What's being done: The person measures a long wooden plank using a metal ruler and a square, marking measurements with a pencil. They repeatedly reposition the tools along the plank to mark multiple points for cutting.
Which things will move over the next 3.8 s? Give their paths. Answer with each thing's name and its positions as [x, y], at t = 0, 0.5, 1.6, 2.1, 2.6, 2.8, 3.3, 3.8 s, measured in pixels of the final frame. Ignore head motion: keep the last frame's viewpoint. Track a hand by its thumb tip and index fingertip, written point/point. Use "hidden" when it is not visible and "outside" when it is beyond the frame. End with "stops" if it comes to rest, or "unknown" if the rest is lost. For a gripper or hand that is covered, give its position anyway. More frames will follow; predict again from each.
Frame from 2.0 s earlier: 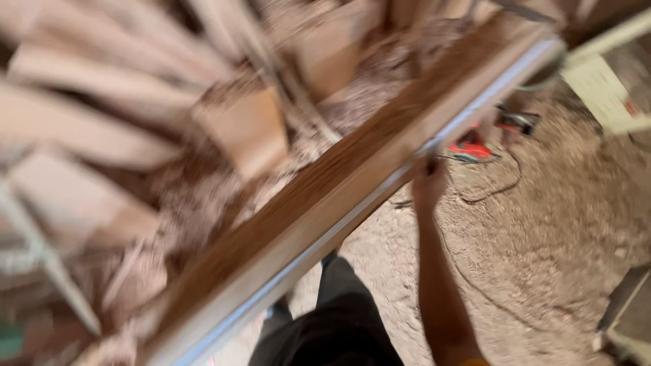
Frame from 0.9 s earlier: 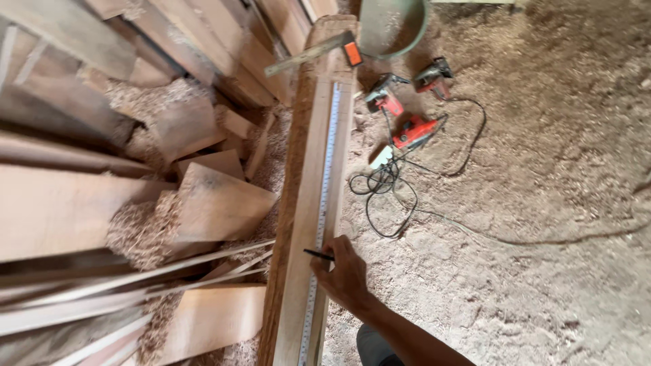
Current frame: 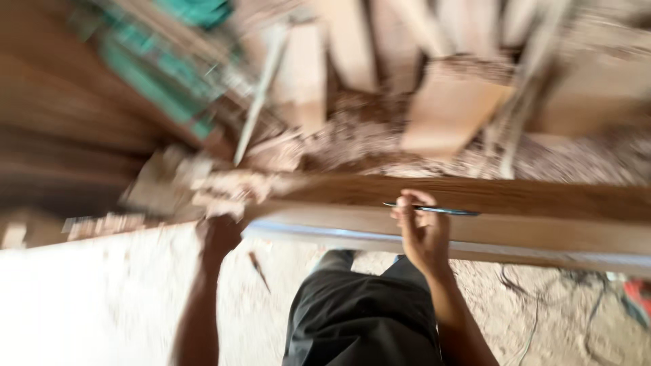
black pencil: [431, 208] [270, 215] [264, 214] [264, 216] [255, 214] [258, 209] [282, 203] [303, 242]
red and black tape measure: [381, 238] [370, 237] [327, 231] [324, 231] [329, 231] [329, 231] [337, 232] [342, 233]
left hand: [252, 221]/[252, 219] [246, 222]/[241, 223] stops
right hand: [406, 203]/[404, 199] [246, 215]/[248, 212] [242, 216]/[249, 217] [242, 217]/[248, 216] [232, 214]/[239, 213] [234, 210]/[240, 213] [272, 205]/[271, 205] [302, 232]/[300, 226]

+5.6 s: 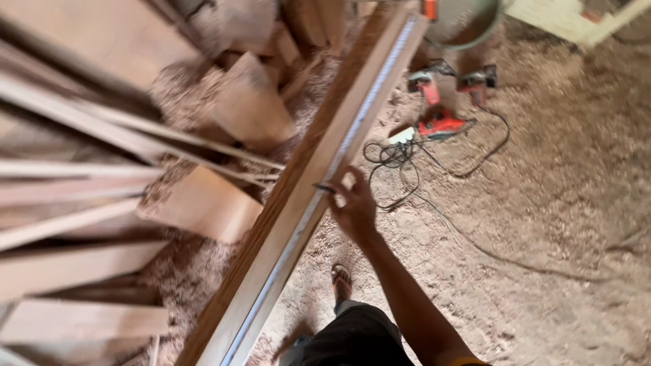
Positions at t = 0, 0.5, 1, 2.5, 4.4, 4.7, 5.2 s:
black pencil: [327, 188] [325, 185] [317, 195] hidden [452, 14] hidden hidden
red and black tape measure: hidden hidden [315, 211] outside [268, 309] [271, 271] [266, 287]
right hand: [319, 186]/[321, 175] [326, 187]/[331, 175] [320, 194]/[317, 182] [313, 256]/[316, 247] [432, 34]/[435, 41] [400, 69]/[406, 72] [385, 113]/[395, 110]

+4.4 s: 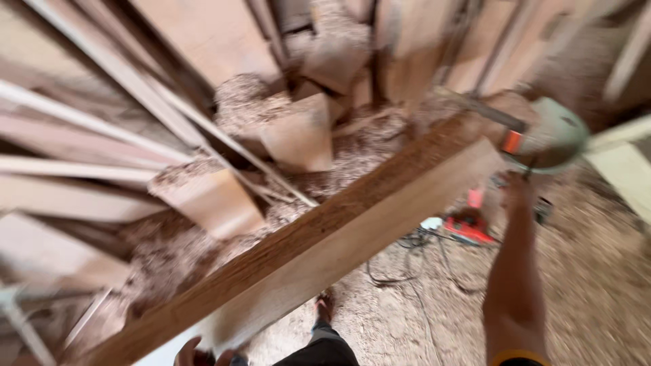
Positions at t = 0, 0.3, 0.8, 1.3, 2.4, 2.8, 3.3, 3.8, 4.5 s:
black pencil: [529, 169] hidden hidden hidden outside outside outside outside outside
red and black tape measure: [204, 358] [224, 330] [211, 342] stops
metal try square with orange handle: [493, 114] [493, 114] hidden hidden outside outside outside outside outside
left hand: [220, 327]/[198, 323] [238, 320]/[215, 309] [236, 363]/[161, 356] outside outside outside outside outside outside
right hand: [500, 176]/[499, 181] [452, 184]/[457, 188] [418, 213]/[429, 214] [391, 209]/[406, 196] outside outside outside outside outside

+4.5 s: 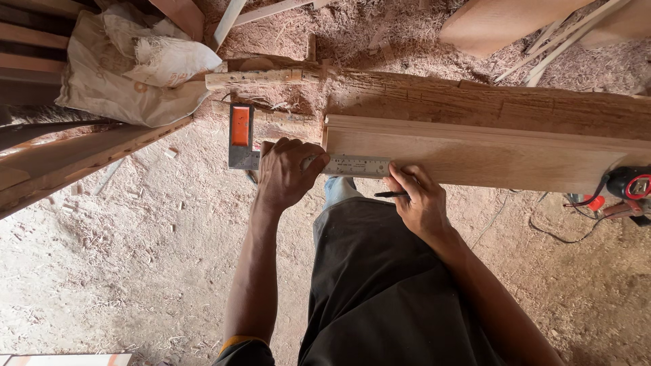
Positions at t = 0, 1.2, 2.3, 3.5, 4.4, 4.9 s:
black pencil: [392, 194] [439, 165] [439, 170] [434, 170] stops
right hand: [383, 177]/[386, 159] [407, 156]/[399, 153] [399, 159]/[398, 151] [393, 159]/[389, 152] stops

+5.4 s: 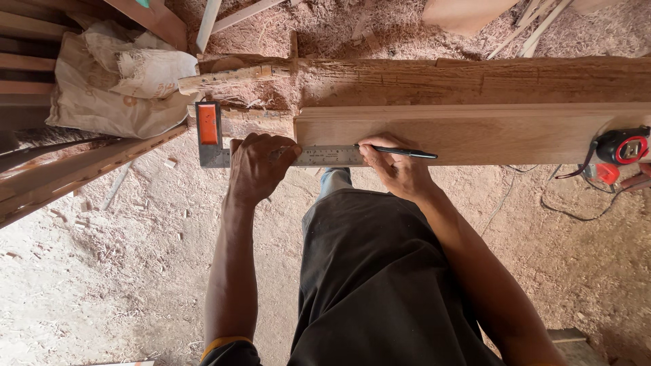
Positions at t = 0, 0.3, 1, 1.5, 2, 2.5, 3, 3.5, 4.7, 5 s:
black pencil: [400, 151] [406, 141] [374, 199] [351, 195] [351, 193] [353, 193] [367, 155] [362, 159] [448, 156] [437, 169]
metal try square with orange handle: [262, 156] [264, 156] [248, 158] [227, 163] [226, 160] [230, 160] [228, 160] [229, 161] [395, 158] [398, 139]
left hand: [300, 149]/[292, 147] [299, 147]/[292, 145] [280, 147]/[278, 149] [258, 153]/[257, 156] [257, 152]/[255, 153] [261, 152]/[259, 153] [259, 151]/[258, 154] [261, 149]/[260, 153] [388, 184]/[388, 180] [400, 163]/[395, 154]
right hand: [360, 146]/[356, 138] [364, 137]/[355, 135] [339, 166]/[335, 155] [331, 184]/[319, 169] [331, 183]/[318, 168] [332, 180]/[320, 164] [327, 145]/[322, 140] [319, 147]/[317, 143] [420, 152]/[414, 141] [411, 167]/[405, 161]

